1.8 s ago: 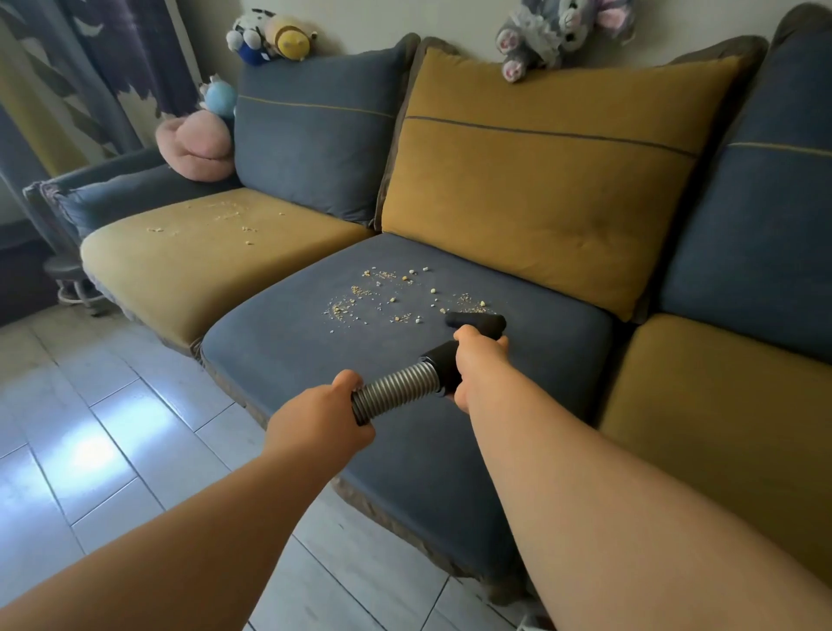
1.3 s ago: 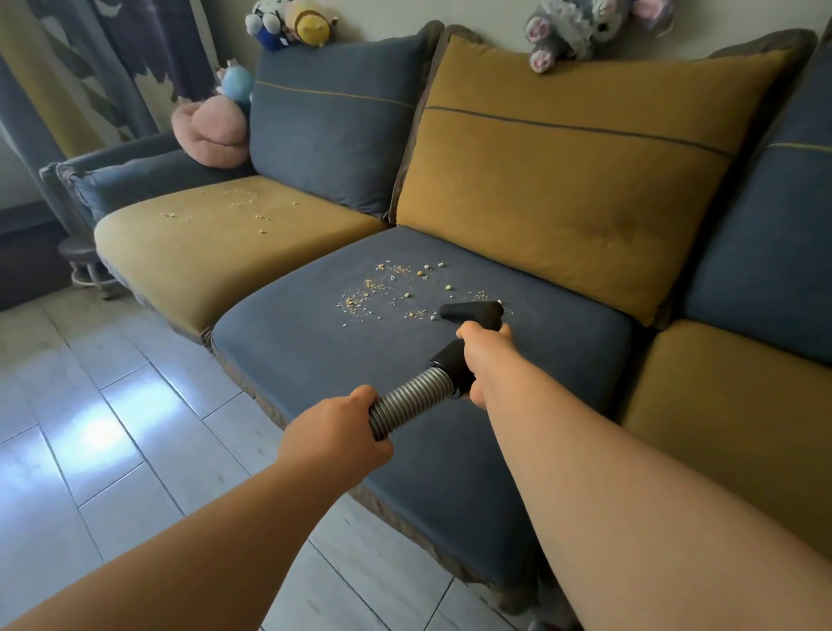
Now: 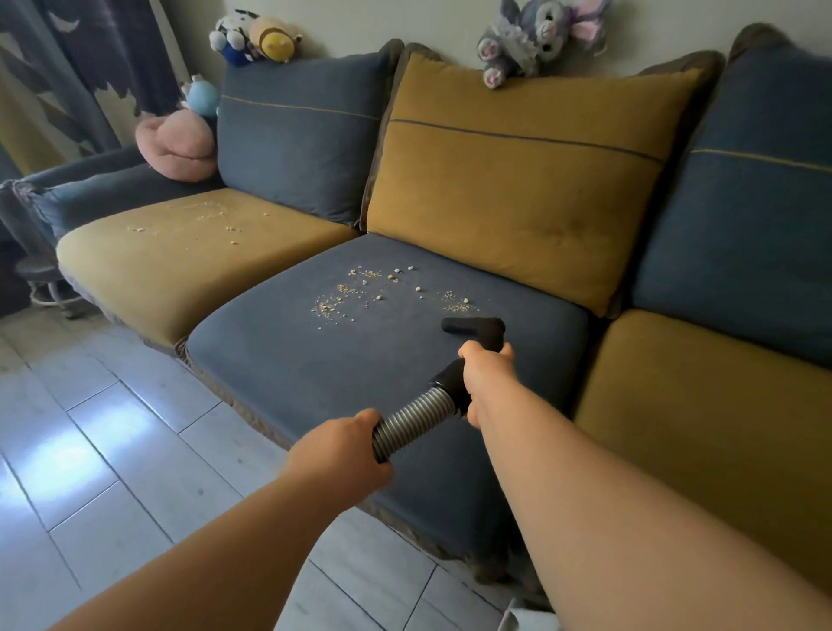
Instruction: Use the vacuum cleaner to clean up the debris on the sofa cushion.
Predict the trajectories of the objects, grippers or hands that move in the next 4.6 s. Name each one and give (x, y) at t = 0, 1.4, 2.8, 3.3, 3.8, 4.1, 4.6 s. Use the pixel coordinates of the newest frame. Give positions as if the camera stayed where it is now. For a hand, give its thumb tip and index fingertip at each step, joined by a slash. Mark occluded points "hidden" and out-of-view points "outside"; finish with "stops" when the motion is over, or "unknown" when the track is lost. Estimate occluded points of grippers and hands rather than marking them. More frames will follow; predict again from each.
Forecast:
gray ribbed vacuum hose with black nozzle: (437, 403) (431, 383) (424, 367) (450, 379) (449, 359) (454, 348) (433, 353)
left hand: (381, 457)/(380, 439) (382, 437)/(377, 423) (378, 419)/(371, 403) (379, 444)/(370, 437) (372, 400)/(364, 388) (375, 378)/(369, 365) (358, 398)/(354, 386)
right hand: (462, 354)/(506, 346) (454, 336)/(489, 327) (448, 325)/(486, 318) (486, 336)/(528, 334) (488, 327)/(528, 328) (491, 320)/(528, 322) (466, 314)/(506, 311)

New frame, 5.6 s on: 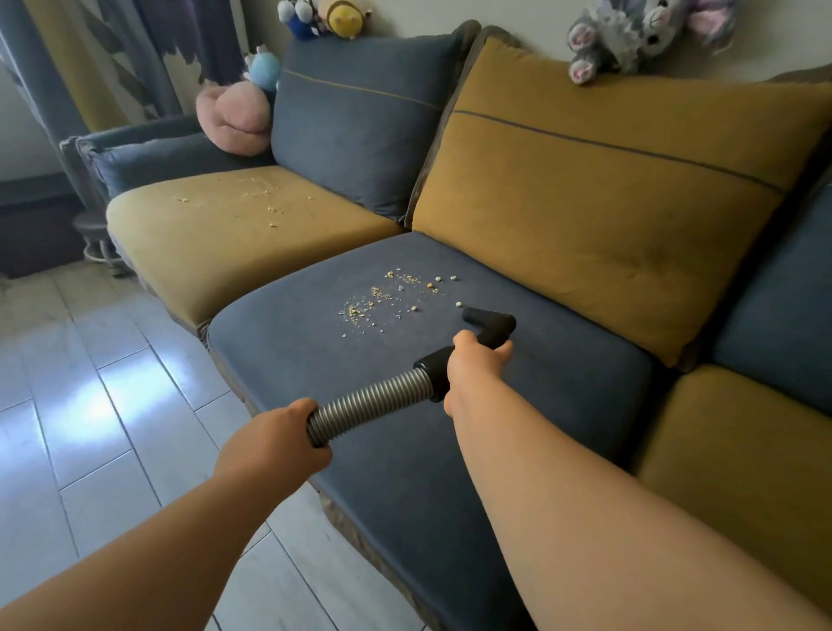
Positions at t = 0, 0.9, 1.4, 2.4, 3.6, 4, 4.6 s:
gray ribbed vacuum hose with black nozzle: (411, 385) (511, 388) (484, 357) (457, 367) (368, 372) (348, 376) (366, 400)
left hand: (315, 443)/(310, 432) (411, 427)/(409, 414) (387, 382)/(383, 367) (360, 403)/(361, 389) (258, 429)/(259, 413) (237, 437)/(240, 420) (248, 460)/(254, 438)
right hand: (458, 340)/(507, 341) (561, 357)/(605, 365) (531, 328)/(566, 339) (501, 327)/(532, 329) (400, 328)/(442, 325) (385, 332)/(433, 326) (400, 352)/(448, 344)

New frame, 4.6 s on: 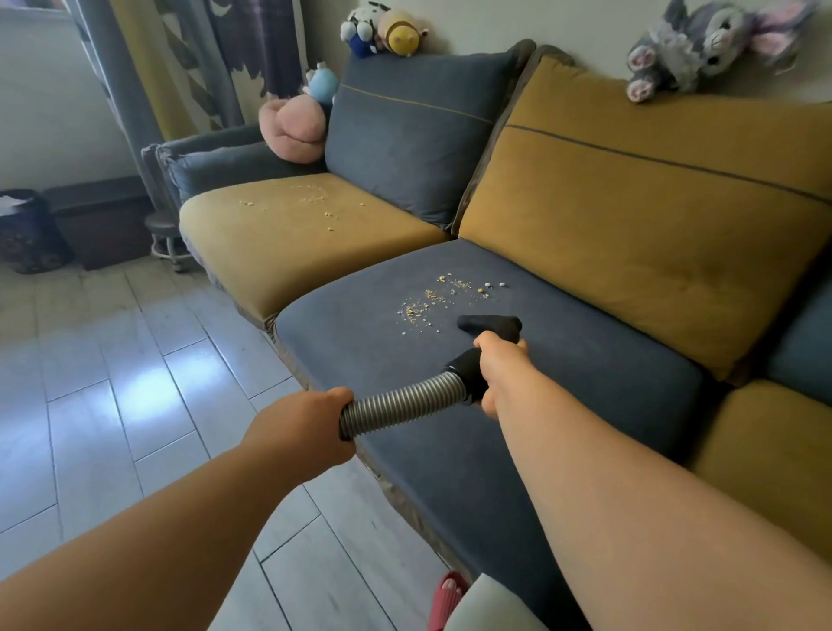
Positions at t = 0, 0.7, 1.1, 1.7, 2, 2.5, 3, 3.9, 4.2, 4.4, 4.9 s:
gray ribbed vacuum hose with black nozzle: (443, 389) (375, 398) (353, 388) (398, 381) (377, 382) (373, 379) (403, 408) (415, 394) (394, 374) (383, 363) (408, 364)
left hand: (343, 434)/(348, 416) (265, 444)/(272, 424) (245, 436)/(249, 419) (298, 427)/(301, 413) (276, 434)/(281, 417) (285, 434)/(281, 413) (304, 476)/(324, 436) (325, 449)/(339, 418) (323, 442)/(332, 391) (317, 433)/(332, 387) (377, 409)/(363, 385)
right hand: (474, 348)/(514, 344) (414, 354)/(462, 349) (389, 345)/(436, 338) (432, 340)/(476, 340) (411, 339)/(454, 335) (408, 336)/(453, 331) (434, 361)/(474, 354) (446, 350)/(488, 346) (420, 330)/(457, 325) (414, 323)/(451, 321) (436, 327)/(476, 328)

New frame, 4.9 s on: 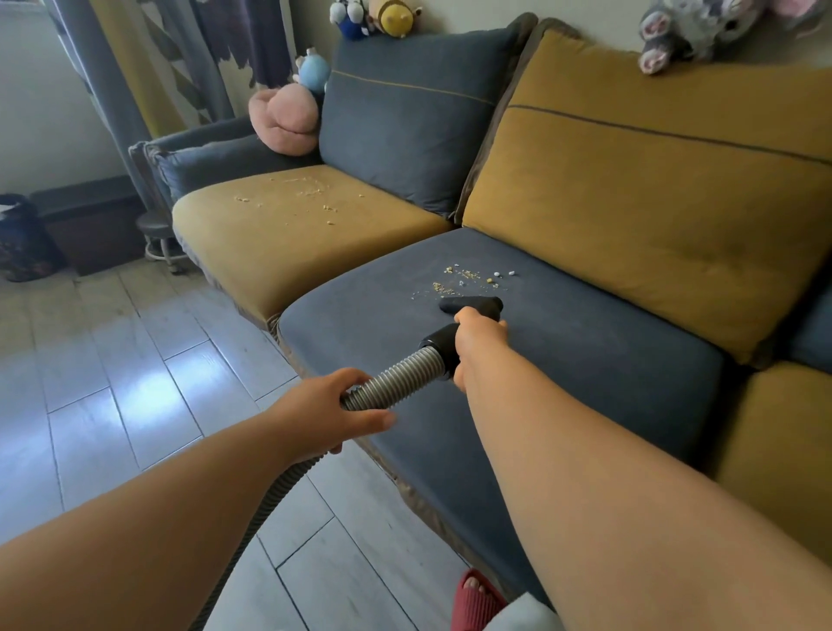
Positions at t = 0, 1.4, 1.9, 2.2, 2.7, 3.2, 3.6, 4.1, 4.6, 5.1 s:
gray ribbed vacuum hose with black nozzle: (425, 364) (462, 364) (422, 340) (423, 349) (489, 351) (456, 338) (446, 344) (437, 354) (463, 376) (440, 374)
left hand: (397, 415)/(379, 389) (429, 404)/(408, 399) (393, 378)/(375, 374) (397, 393)/(376, 390) (464, 388)/(441, 386) (440, 379)/(418, 377) (427, 388)/(404, 386) (417, 402)/(395, 400) (437, 427)/(414, 419) (407, 423)/(387, 413)
right hand: (453, 323)/(494, 321) (489, 320)/(537, 317) (451, 299)/(493, 295) (448, 305)/(488, 296) (514, 309)/(555, 303) (473, 295)/(506, 283) (460, 298)/(495, 285) (445, 307)/(479, 294) (482, 325)/(517, 312) (466, 325)/(506, 315)

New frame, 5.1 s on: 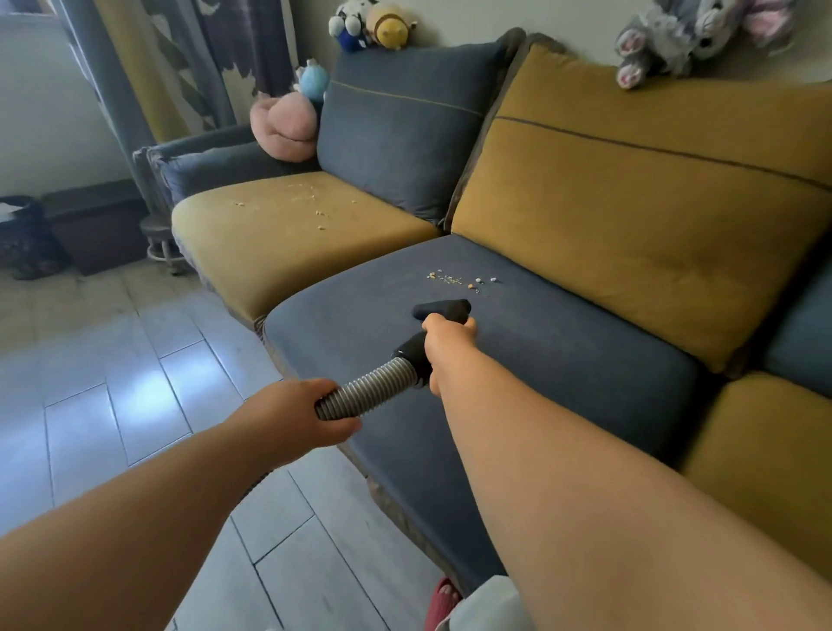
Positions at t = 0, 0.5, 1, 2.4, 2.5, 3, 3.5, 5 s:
gray ribbed vacuum hose with black nozzle: (398, 373) (479, 365) (458, 348) (416, 330) (434, 334) (499, 340) (473, 334) (464, 347)
left hand: (359, 419)/(343, 409) (447, 397)/(425, 391) (429, 379)/(410, 376) (391, 363)/(371, 360) (405, 365)/(385, 363) (476, 372)/(456, 373) (453, 367)/(433, 369) (439, 385)/(421, 382)
right hand: (426, 328)/(469, 319) (513, 325)/(555, 323) (485, 308)/(526, 304) (442, 292)/(480, 288) (461, 296)/(501, 293) (523, 301)/(559, 296) (493, 294)/(528, 285) (487, 307)/(527, 298)

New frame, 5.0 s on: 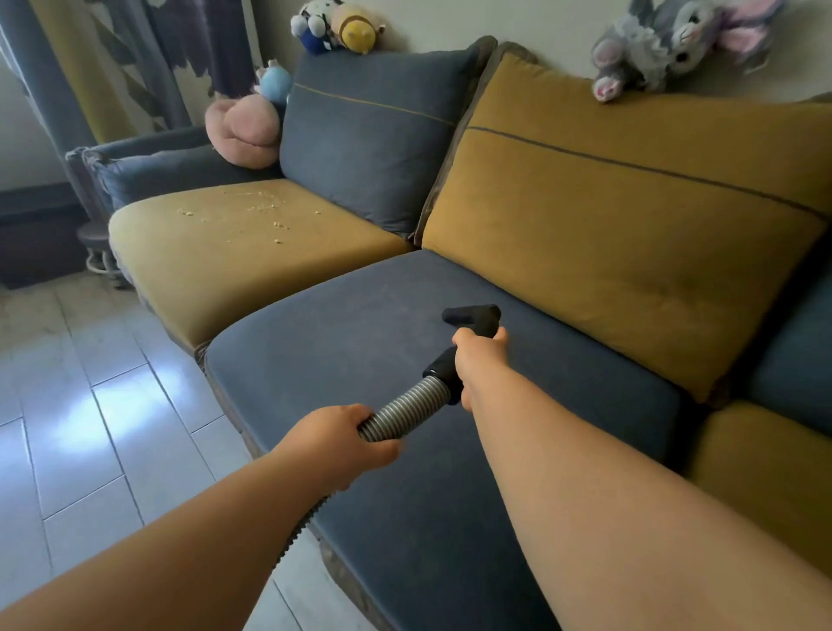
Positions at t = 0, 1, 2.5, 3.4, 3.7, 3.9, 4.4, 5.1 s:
gray ribbed vacuum hose with black nozzle: (430, 393) (511, 551) (176, 362) (85, 262) (84, 233) (119, 216) (200, 221) (224, 234)
left hand: (399, 444)/(378, 440) outside/(432, 620) (30, 568)/(3, 534) outside outside outside (67, 253)/(49, 238) (123, 273)/(119, 257)
right hand: (457, 343)/(502, 330) (550, 470)/(610, 451) (248, 265)/(316, 251) (149, 209)/(205, 200) (158, 192)/(214, 190) (198, 185)/(247, 189) (266, 199)/(302, 204) (270, 205)/(303, 209)

